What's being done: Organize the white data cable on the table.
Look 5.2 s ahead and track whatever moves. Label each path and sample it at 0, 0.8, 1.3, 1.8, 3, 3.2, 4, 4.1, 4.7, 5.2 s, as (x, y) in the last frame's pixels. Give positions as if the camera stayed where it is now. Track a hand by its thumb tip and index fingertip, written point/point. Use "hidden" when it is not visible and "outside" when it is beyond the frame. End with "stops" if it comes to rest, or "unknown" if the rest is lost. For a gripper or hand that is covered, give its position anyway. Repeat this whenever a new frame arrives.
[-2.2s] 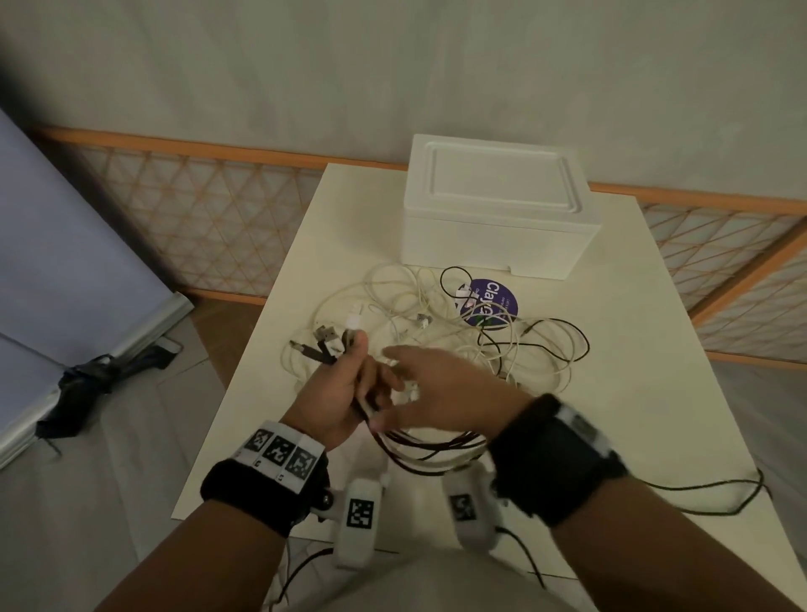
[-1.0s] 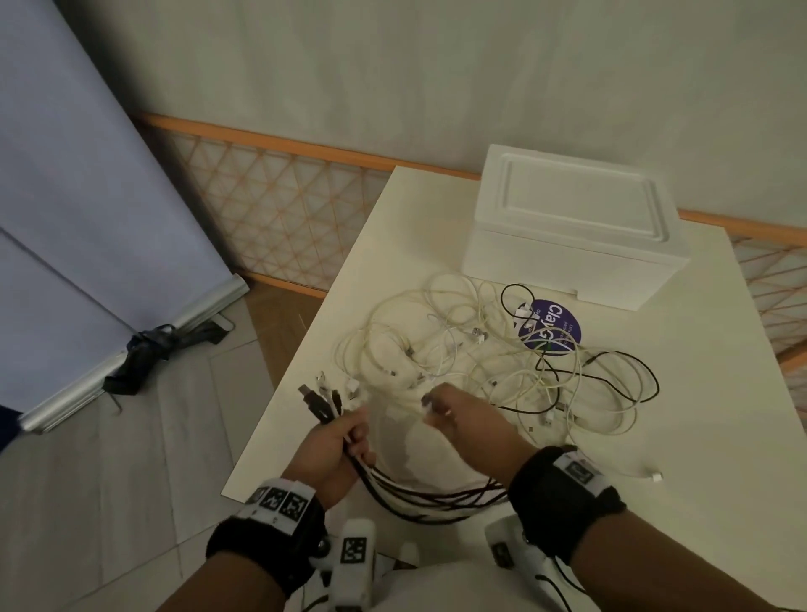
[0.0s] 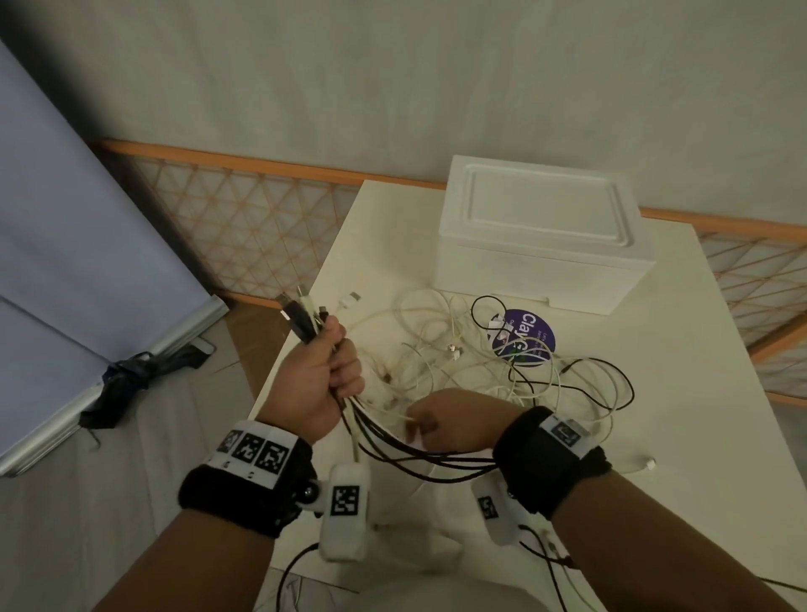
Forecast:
bundle of black and white cables: (373, 435) (416, 429) (414, 423) (415, 392) (406, 411) (403, 415) (398, 414) (401, 417) (412, 420) (398, 404)
white data cable: (401, 418) (395, 373) (429, 318) (414, 302) (442, 336) (432, 306) (444, 321) (446, 322) (494, 376) hidden
left hand: (334, 316)/(334, 344) (427, 333)/(433, 344) (448, 357)/(440, 355) (436, 332)/(429, 316) (411, 335)/(417, 321) (413, 348)/(414, 335) (417, 348)/(390, 349) (418, 353)/(393, 352) (366, 333)/(362, 337) (409, 350)/(412, 344)
right hand: (422, 433)/(409, 433) (425, 377)/(419, 361) (430, 316)/(428, 314) (433, 321)/(444, 334) (400, 356)/(397, 347) (409, 339)/(406, 343) (429, 328)/(438, 326) (429, 334)/(438, 328) (554, 383)/(554, 380) (399, 425)/(408, 394)

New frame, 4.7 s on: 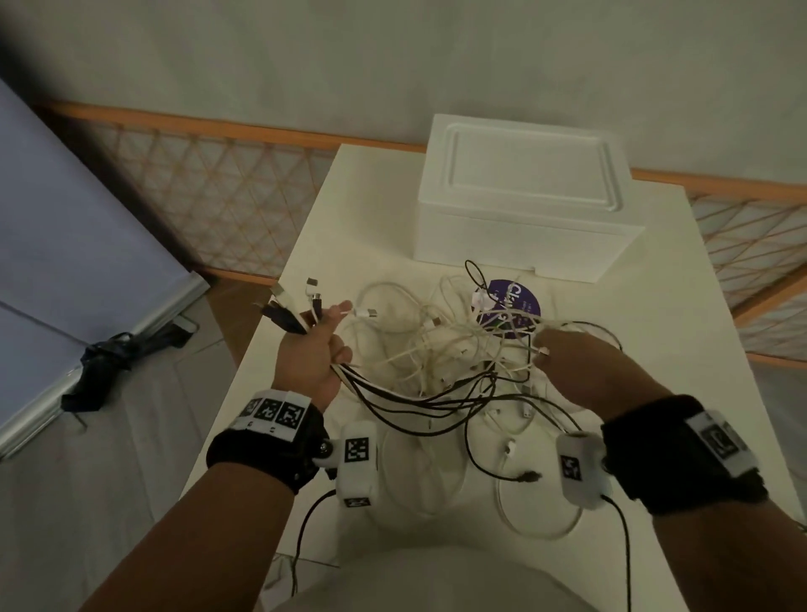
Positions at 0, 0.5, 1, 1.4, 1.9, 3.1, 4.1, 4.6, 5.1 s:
bundle of black and white cables: (391, 399) (373, 385) (385, 405) (431, 409) (466, 495) (487, 517) (507, 507) (512, 470) (521, 452)
white data cable: hidden hidden hidden hidden hidden (509, 384) (516, 362) (513, 368) (530, 377)
left hand: (340, 311)/(335, 315) (383, 328)/(387, 322) (287, 321)/(272, 360) (281, 334)/(277, 371) (382, 401)/(385, 415) (439, 398)/(431, 428) (455, 390)/(444, 425) (475, 369)/(489, 369) (531, 368)/(517, 364)
right hand: (536, 356)/(537, 353) (375, 406)/(385, 374) (476, 390)/(479, 380) (587, 407)/(580, 397) (603, 436)/(636, 470) (520, 423)/(504, 408) (540, 381)/(524, 370) (526, 354)/(526, 350) (528, 366)/(519, 359)

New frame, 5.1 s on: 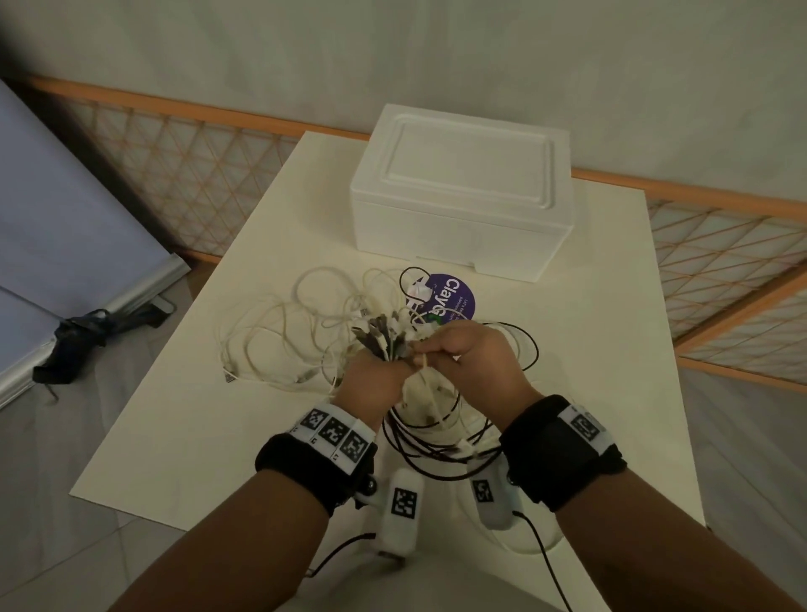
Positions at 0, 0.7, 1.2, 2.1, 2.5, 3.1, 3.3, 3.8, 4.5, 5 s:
bundle of black and white cables: (410, 442) (396, 424) (361, 432) (349, 408) (381, 448) (393, 430) (393, 450) (401, 452) (409, 458) (399, 455)
white data cable: (426, 368) (397, 364) (390, 351) (392, 328) (477, 289) (469, 234) (506, 291) (553, 288) (496, 226) (494, 298)
left hand: (429, 360)/(420, 355) (375, 316)/(386, 350) (258, 314)/(260, 353) (205, 314)/(199, 351) (410, 349)/(400, 329) (402, 328)/(398, 317) (418, 356)/(402, 367) (395, 356)/(391, 349) (401, 363)/(397, 370) (371, 363)/(357, 373)
right hand: (424, 356)/(414, 349) (388, 364)/(393, 366) (457, 340)/(464, 343) (494, 296)/(516, 305) (422, 281)/(426, 296) (412, 304)/(403, 314) (423, 263)/(411, 271) (544, 212)/(532, 221) (594, 199)/(585, 194) (566, 330)/(558, 319)

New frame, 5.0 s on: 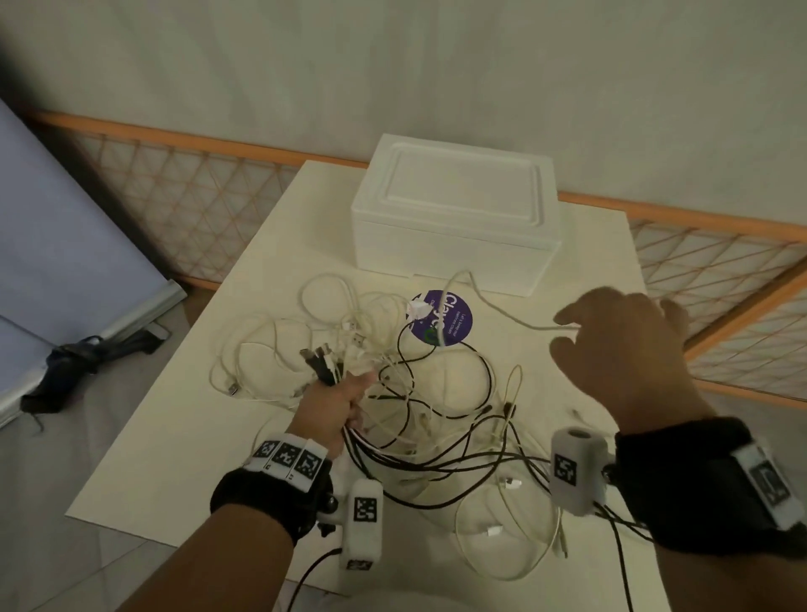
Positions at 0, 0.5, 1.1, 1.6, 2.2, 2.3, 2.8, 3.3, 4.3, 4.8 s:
bundle of black and white cables: (403, 463) (375, 452) (367, 464) (352, 467) (377, 478) (379, 473) (382, 449) (384, 447) (396, 425) (379, 538)
white data cable: (492, 305) (564, 323) (567, 350) (578, 357) (593, 378) (596, 382) hidden hidden hidden hidden
left hand: (374, 373)/(361, 382) (362, 376)/(371, 378) (339, 374)/(350, 398) (308, 386)/(319, 420) (251, 412)/(253, 447) (248, 409)/(250, 443) (214, 386)/(212, 421) (238, 392)/(231, 418) (279, 322)/(286, 362) (321, 426)/(331, 458)
right hand: (561, 331)/(553, 323) (378, 403)/(375, 388) (389, 438)/(365, 426) (362, 494)/(372, 455) (483, 453)/(487, 453) (486, 451)/(490, 449) (533, 444)/(524, 435) (522, 439)/(525, 392) (479, 423)/(479, 411) (412, 490)/(432, 470)

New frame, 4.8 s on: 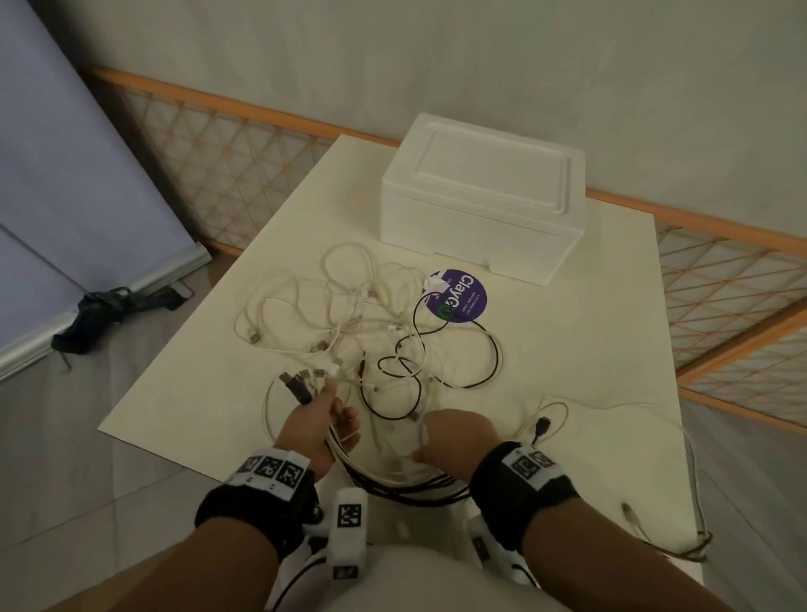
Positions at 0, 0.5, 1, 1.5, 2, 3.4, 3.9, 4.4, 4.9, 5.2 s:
bundle of black and white cables: (378, 483) (401, 444) (390, 400) (383, 394) (398, 374) (401, 354) (400, 361) (393, 367) (390, 405) (388, 414)
white data cable: (422, 410) (394, 367) (426, 377) (385, 330) (430, 315) (402, 263) (465, 288) (418, 301) (414, 364) (400, 376)
left hand: (334, 378)/(341, 407) (386, 354)/(400, 364) (319, 304)/(331, 308) (365, 310)/(374, 313) (387, 288)/(394, 296) (392, 282)/(402, 282) (360, 276)/(373, 286) (361, 293)/(368, 313) (342, 321)/(337, 344) (323, 323)/(317, 355)
right hand: (413, 447)/(434, 433) (400, 375)/(401, 375) (509, 395)/(514, 401) (391, 339)/(380, 329) (428, 320)/(430, 303) (392, 288)/(406, 265) (442, 305)/(439, 310) (399, 322)/(401, 323) (413, 344)/(419, 302) (393, 368)/(429, 379)

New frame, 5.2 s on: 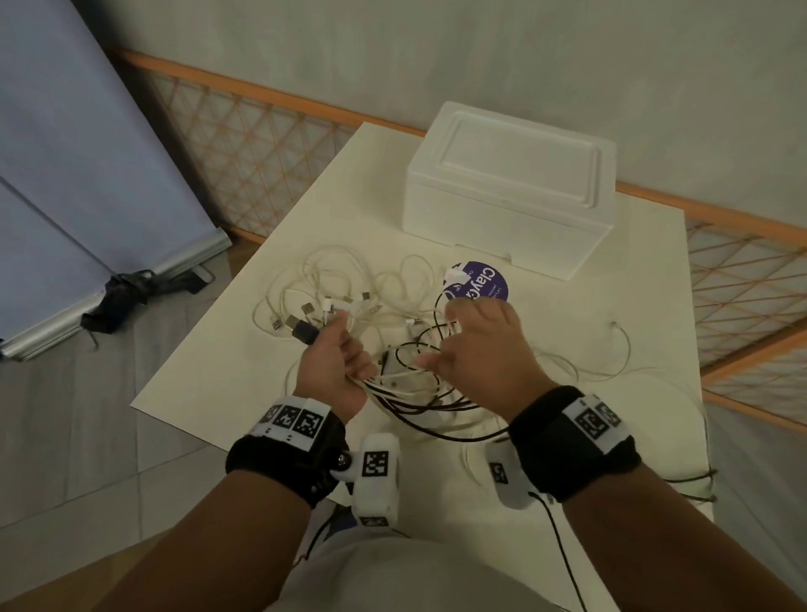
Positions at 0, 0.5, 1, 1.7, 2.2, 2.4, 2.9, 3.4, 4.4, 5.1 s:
bundle of black and white cables: (410, 403) (395, 423) (406, 412) (402, 375) (412, 385) (411, 395) (388, 436) (354, 448) (364, 407) (366, 394)
white data cable: (422, 366) (516, 340) (397, 396) hidden hidden hidden hidden hidden hidden hidden
white data cable: hidden hidden hidden hidden hidden hidden (388, 380) (391, 381) (450, 275) (407, 315)
left hand: (348, 311)/(342, 343) (316, 335)/(308, 365) (380, 306)/(382, 336) (386, 312)/(391, 332) (289, 313)/(276, 350) (282, 327)/(271, 360) (274, 360)/(260, 389) (316, 355)/(302, 381) (380, 330)/(372, 339) (387, 332)/(389, 322)
right hand: (416, 359)/(451, 370) (596, 298)/(622, 341) (417, 358)/(394, 349) (396, 429)/(393, 322) (515, 380)/(514, 379) (526, 387)/(532, 392) (548, 416)/(572, 398) (406, 377)/(404, 382) (530, 229)/(529, 213) (390, 313)/(401, 303)

